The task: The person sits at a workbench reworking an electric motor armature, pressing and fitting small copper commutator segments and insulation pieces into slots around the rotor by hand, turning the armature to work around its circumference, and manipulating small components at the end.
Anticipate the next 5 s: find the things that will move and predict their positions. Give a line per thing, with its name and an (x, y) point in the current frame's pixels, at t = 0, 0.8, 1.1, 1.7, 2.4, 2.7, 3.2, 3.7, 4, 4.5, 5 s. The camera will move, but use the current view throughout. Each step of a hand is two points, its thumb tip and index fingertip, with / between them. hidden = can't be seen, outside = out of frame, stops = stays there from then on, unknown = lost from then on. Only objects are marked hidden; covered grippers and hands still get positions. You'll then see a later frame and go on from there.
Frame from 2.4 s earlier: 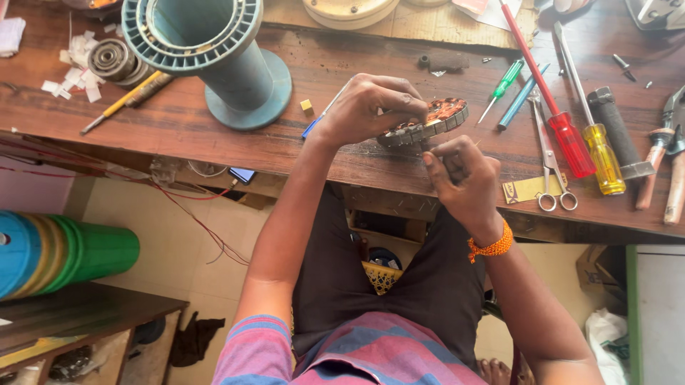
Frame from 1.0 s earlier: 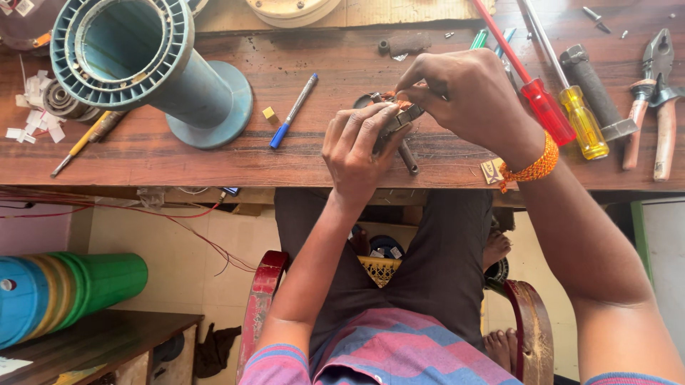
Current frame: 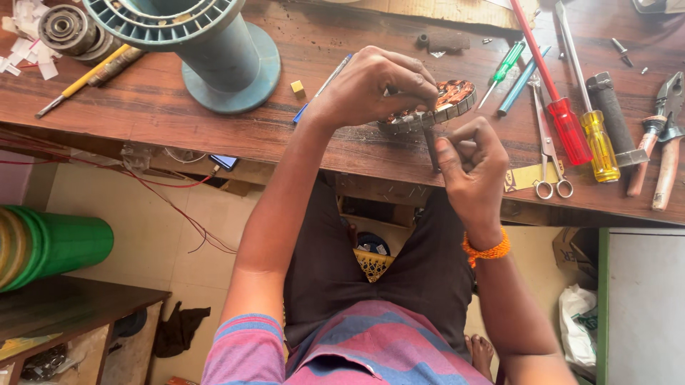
copper-wound motor armature with shaft: (427, 106) (445, 111) (435, 116) (431, 112) (428, 111) (429, 111) (437, 115) (430, 114) (432, 117) (422, 119) (424, 113)
left hand: (424, 107)/(435, 97) (456, 124)/(453, 97) (445, 130)/(442, 106) (447, 111)/(420, 48) (426, 116)/(438, 26) (428, 112)/(444, 29) (442, 129)/(442, 102) (446, 129)/(441, 107) (448, 129)/(442, 103) (441, 112)/(429, 12) (433, 114)/(437, 28)
right hand: (440, 139)/(453, 145) (487, 120)/(495, 120) (480, 111)/(490, 107) (434, 82)/(454, 72) (431, 146)/(445, 153) (439, 139)/(450, 148) (469, 127)/(475, 124) (468, 98)/(476, 95) (444, 88)/(454, 87) (439, 91)/(457, 91) (437, 140)/(449, 150)

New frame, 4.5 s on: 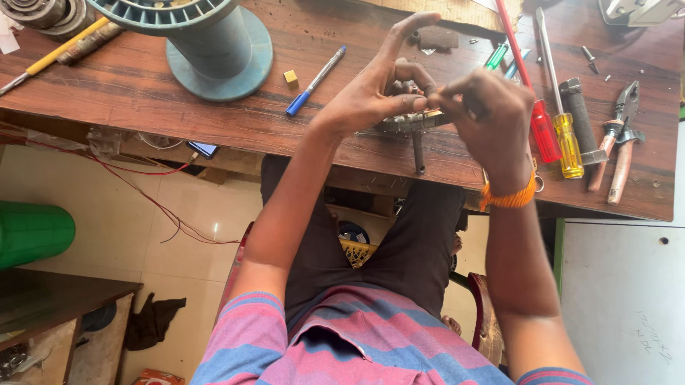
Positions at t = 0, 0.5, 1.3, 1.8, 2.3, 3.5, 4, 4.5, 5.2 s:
left hand: (434, 112)/(426, 16) (426, 114)/(436, 34) (437, 125)/(431, 108) (421, 105)/(401, 36) (414, 113)/(435, 63) (421, 130)/(427, 103) (422, 118)/(424, 25) (406, 108)/(424, 84) (422, 131)/(432, 103)
right hand: (431, 92)/(449, 92) (427, 137)/(437, 147) (456, 95)/(462, 90) (422, 93)/(439, 88) (412, 142)/(423, 148) (436, 94)/(444, 95) (421, 112)/(431, 110) (414, 139)/(424, 144) (433, 131)/(437, 132)

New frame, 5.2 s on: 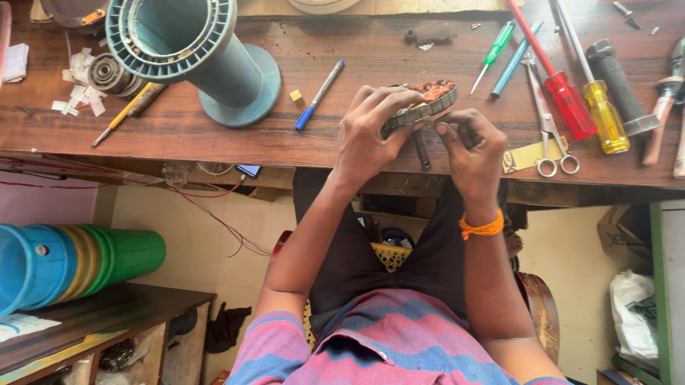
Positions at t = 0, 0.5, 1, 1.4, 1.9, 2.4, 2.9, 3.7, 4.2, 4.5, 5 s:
copper-wound motor armature with shaft: (417, 107) (406, 105) (404, 105) (404, 105) (389, 103) (399, 99) (400, 97) (388, 95) (386, 98) (391, 97) (405, 95)
left hand: (419, 123)/(420, 94) (404, 119)/(409, 91) (416, 112)/(407, 94) (400, 83)/(407, 72) (393, 92)/(393, 86) (381, 97)/(390, 86) (374, 99)/(388, 86) (374, 122)/(369, 92) (372, 123)/(373, 90) (379, 115)/(378, 87) (398, 116)/(404, 85)
right hand: (439, 123)/(444, 123) (434, 96)/(436, 90) (416, 76)/(418, 73) (402, 73)/(418, 63) (396, 89)/(410, 81) (381, 127)/(389, 123) (385, 127)/(387, 123) (370, 136)/(372, 127) (367, 148)/(369, 142) (370, 142)/(372, 136) (409, 138)/(406, 131)

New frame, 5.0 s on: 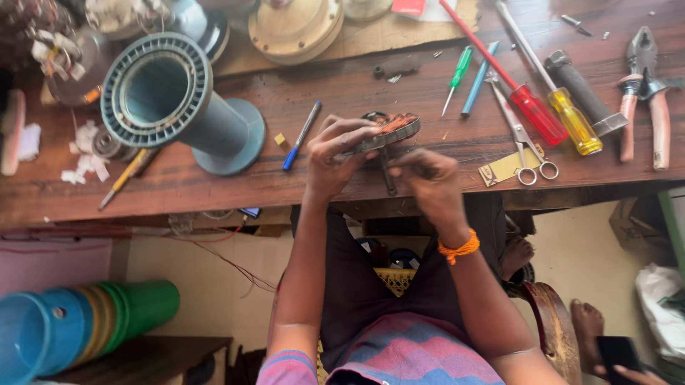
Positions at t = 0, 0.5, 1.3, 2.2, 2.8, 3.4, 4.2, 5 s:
left hand: (378, 153)/(377, 125) (387, 148)/(378, 130) (390, 146)/(377, 129) (389, 124)/(392, 116) (374, 150)/(368, 127) (395, 145)/(372, 132) (383, 124)/(360, 67) (394, 149)/(388, 125)
right hand: (394, 171)/(391, 165) (415, 137)/(420, 133) (416, 132)/(419, 126) (381, 119)/(393, 113) (384, 159)/(388, 158) (434, 131)/(438, 127) (379, 108)/(389, 105) (422, 145)/(426, 139)

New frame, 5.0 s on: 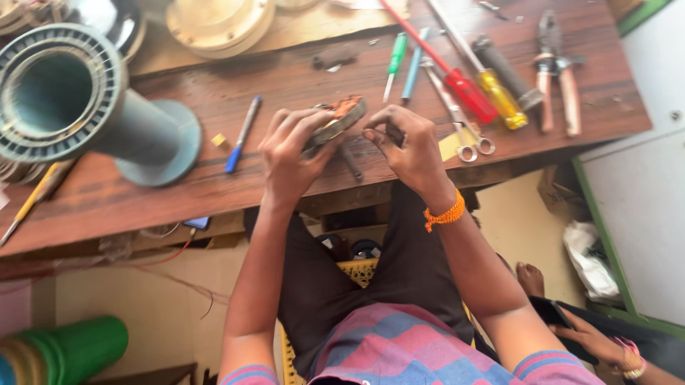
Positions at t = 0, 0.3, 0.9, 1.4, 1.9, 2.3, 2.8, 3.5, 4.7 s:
copper-wound motor armature with shaft: (335, 121) (328, 128) (323, 130) (330, 125) (337, 123) (327, 126) stops
left hand: (340, 137)/(331, 113) (340, 135)/(330, 116) (322, 113)/(324, 94) (317, 130)/(316, 117) (352, 132)/(333, 113) (342, 134)/(328, 114) (332, 103)/(332, 86) (326, 139)/(323, 107) (331, 114)/(292, 33)
right hand: (367, 131)/(371, 124) (355, 118)/(354, 113) (315, 98)/(324, 89) (332, 153)/(341, 149) (372, 122)/(374, 116) (347, 105)/(351, 100) (322, 90)/(329, 83) (344, 145)/(347, 144) (321, 97)/(339, 87)

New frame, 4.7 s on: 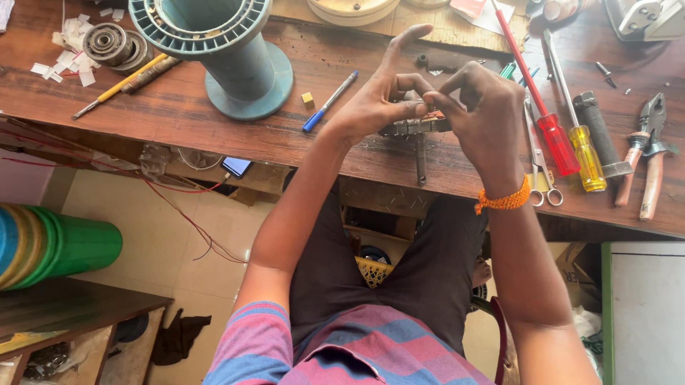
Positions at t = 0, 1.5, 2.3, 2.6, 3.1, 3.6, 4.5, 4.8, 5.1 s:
copper-wound motor armature with shaft: (417, 123) (427, 125) (433, 121) (431, 122) (420, 123) (428, 118) (430, 123) (425, 123) (418, 123)
left hand: (430, 114)/(423, 26) (439, 135)/(431, 115) (445, 131)/(432, 114) (451, 133)/(427, 99) (431, 124)/(430, 25) (429, 134)/(450, 68) (440, 136)/(432, 113) (424, 105)/(412, 64) (429, 119)/(431, 44)
right hand: (425, 95)/(447, 91) (449, 108)/(454, 102) (454, 101)/(459, 93) (441, 93)/(446, 84) (434, 125)/(445, 120) (436, 144)/(447, 146) (446, 97)/(453, 92) (435, 92)/(453, 90) (432, 119)/(447, 115)

